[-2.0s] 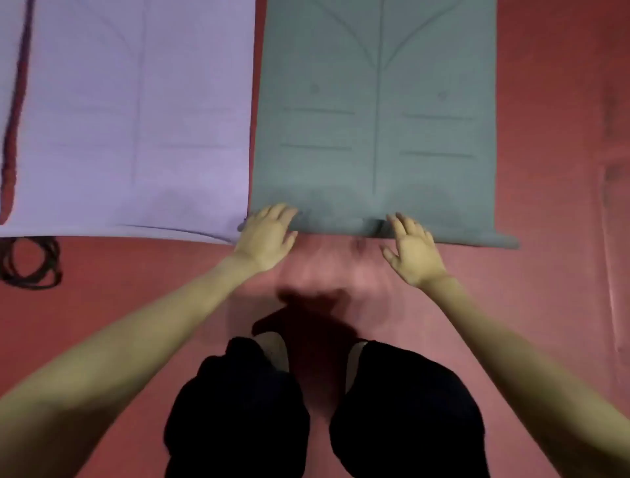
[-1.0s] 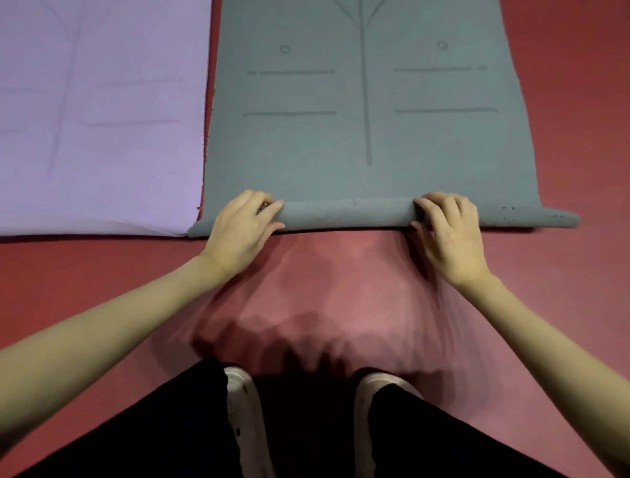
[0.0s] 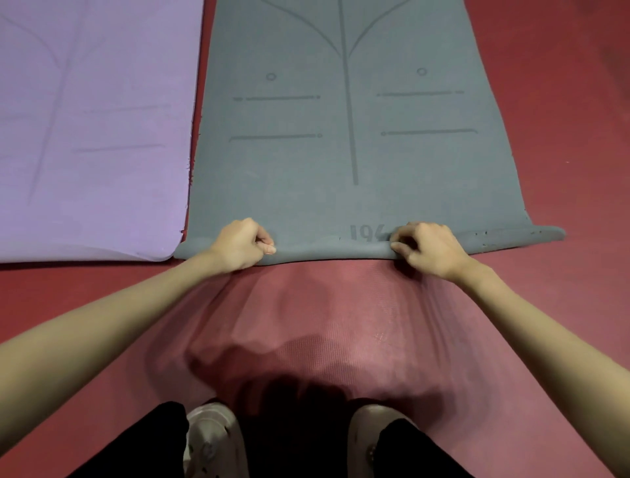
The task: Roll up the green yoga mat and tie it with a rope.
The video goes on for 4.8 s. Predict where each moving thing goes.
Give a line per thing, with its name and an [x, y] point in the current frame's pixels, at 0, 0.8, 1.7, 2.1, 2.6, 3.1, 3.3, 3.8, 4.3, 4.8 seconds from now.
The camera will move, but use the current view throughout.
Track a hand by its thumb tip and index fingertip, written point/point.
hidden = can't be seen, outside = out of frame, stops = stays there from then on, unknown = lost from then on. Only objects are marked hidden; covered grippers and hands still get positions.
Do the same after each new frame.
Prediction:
green yoga mat: [351, 136] [353, 136] [354, 127] [352, 132] [355, 137] [352, 134] [350, 125] [349, 122] [349, 108] [348, 103]
left hand: [268, 247]/[269, 245] [268, 241]/[266, 240] [273, 227]/[274, 227] [278, 226]/[275, 220] [286, 239]/[266, 226] [281, 211]/[266, 218] [280, 203]/[269, 199] [286, 196]/[269, 193] [286, 172]/[274, 170] [292, 162]/[278, 155]
right hand: [395, 241]/[393, 240] [393, 235]/[403, 239] [397, 223]/[402, 220] [386, 235]/[396, 218] [385, 223]/[398, 215] [372, 223]/[395, 207] [372, 210]/[390, 199] [368, 185]/[396, 187] [365, 176]/[385, 172] [363, 162]/[370, 154]

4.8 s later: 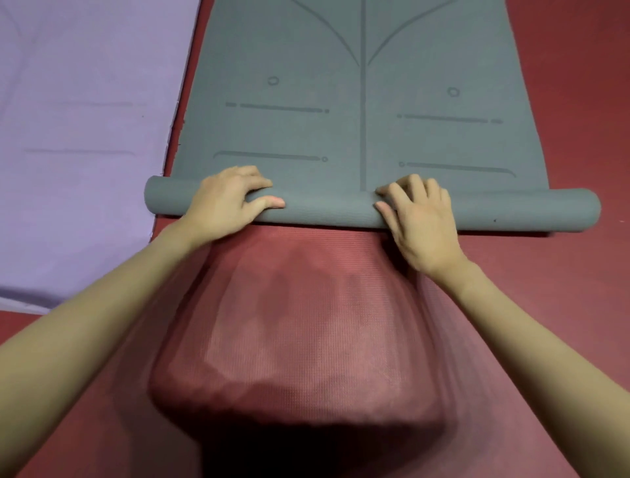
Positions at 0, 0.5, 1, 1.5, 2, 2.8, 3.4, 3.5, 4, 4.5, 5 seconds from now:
green yoga mat: [363, 124] [363, 118] [373, 223] [374, 217] [375, 200] [373, 172] [374, 152] [373, 147] [374, 130] [375, 172] [380, 216]
left hand: [286, 194]/[272, 180] [286, 195]/[264, 171] [281, 346]/[263, 308] [291, 322]/[281, 299] [297, 326]/[292, 286] [296, 288]/[289, 248] [310, 254]/[297, 214] [310, 241]/[297, 205] [324, 235]/[291, 191] [324, 285]/[287, 240] [321, 337]/[283, 290]
right hand: [376, 203]/[385, 191] [371, 204]/[393, 180] [387, 350]/[400, 315] [380, 352]/[393, 305] [379, 315]/[380, 283] [375, 275]/[388, 240] [383, 252]/[393, 213] [385, 251]/[401, 211] [374, 241]/[404, 190] [380, 296]/[411, 246] [380, 344]/[402, 291]

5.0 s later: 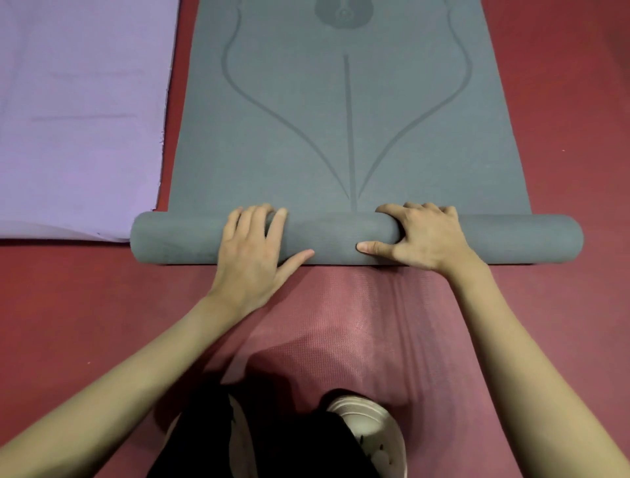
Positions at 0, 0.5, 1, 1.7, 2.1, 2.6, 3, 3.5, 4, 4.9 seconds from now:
green yoga mat: [349, 143] [349, 129] [348, 111] [351, 82] [355, 70] [348, 124] [349, 132] [347, 114] [344, 98] [340, 66]
left hand: [308, 245]/[275, 214] [314, 210]/[277, 201] [321, 209]/[292, 179] [320, 179]/[298, 150] [314, 180]/[296, 133] [312, 238]/[292, 192] [317, 260]/[302, 205] [317, 230]/[305, 181] [312, 206]/[302, 161] [318, 181]/[313, 114]
right hand: [355, 245]/[375, 213] [353, 251]/[376, 198] [359, 217]/[375, 176] [383, 192]/[397, 148] [373, 182]/[392, 133] [378, 245]/[395, 195] [379, 256]/[385, 202] [369, 236]/[392, 191] [378, 210]/[398, 169] [371, 177]/[392, 118]

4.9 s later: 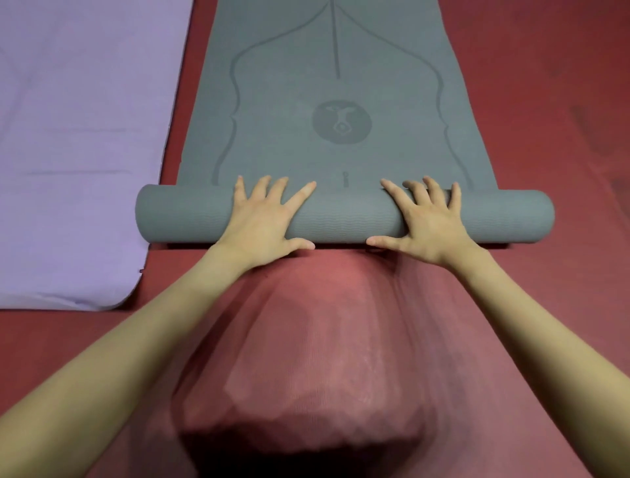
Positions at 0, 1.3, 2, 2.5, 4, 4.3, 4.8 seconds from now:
green yoga mat: [339, 136] [357, 198] [357, 175] [355, 158] [359, 192] [357, 181] [357, 171]
left hand: [317, 242]/[312, 178] [328, 321]/[317, 257] [324, 272]/[312, 222] [321, 248]/[311, 201] [328, 332]/[314, 261] [328, 293]/[322, 235] [309, 274]/[306, 211]
right hand: [370, 240]/[387, 181] [390, 340]/[394, 265] [382, 291]/[390, 241] [384, 262]/[392, 219] [383, 324]/[378, 253] [365, 320]/[378, 250] [360, 290]/[369, 230]

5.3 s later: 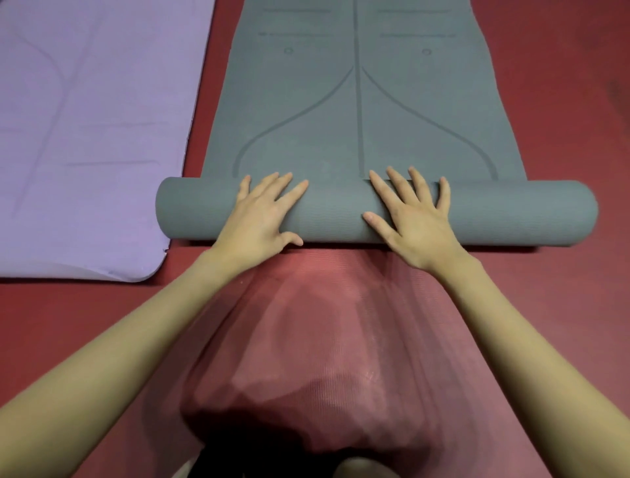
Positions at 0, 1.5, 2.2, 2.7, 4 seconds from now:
green yoga mat: [366, 136] [372, 173] [373, 147] [372, 132] [368, 174]
left hand: [302, 242]/[301, 179] [303, 309]/[308, 233] [302, 279]/[310, 198] [313, 259]/[307, 179] [290, 303]/[296, 225]
right hand: [368, 213]/[374, 173] [390, 310]/[390, 231] [380, 247]/[390, 196] [378, 237]/[392, 175] [384, 302]/[387, 230]

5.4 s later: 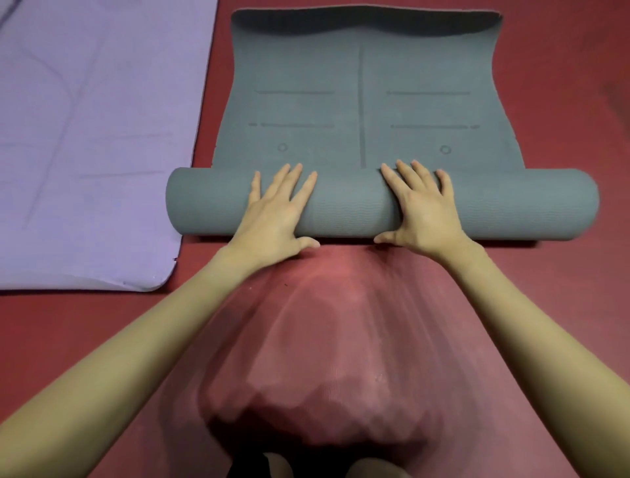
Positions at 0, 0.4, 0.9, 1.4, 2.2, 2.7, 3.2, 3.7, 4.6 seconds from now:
green yoga mat: [371, 138] [370, 130] [369, 146] [373, 190] [368, 166] [370, 149] [374, 191] [377, 207] [375, 181]
left hand: [319, 241]/[312, 168] [322, 219]/[322, 145] [322, 244]/[325, 167] [316, 302]/[323, 219] [320, 244]/[319, 175] [318, 224]/[319, 146] [315, 275]/[316, 196] [326, 298]/[331, 211] [330, 220]/[321, 163]
right hand: [375, 242]/[386, 163] [385, 237]/[391, 152] [395, 244]/[389, 172] [396, 300]/[384, 215] [383, 244]/[398, 171] [391, 237]/[395, 147] [401, 273]/[401, 195] [407, 288]/[394, 199] [394, 250]/[394, 168]

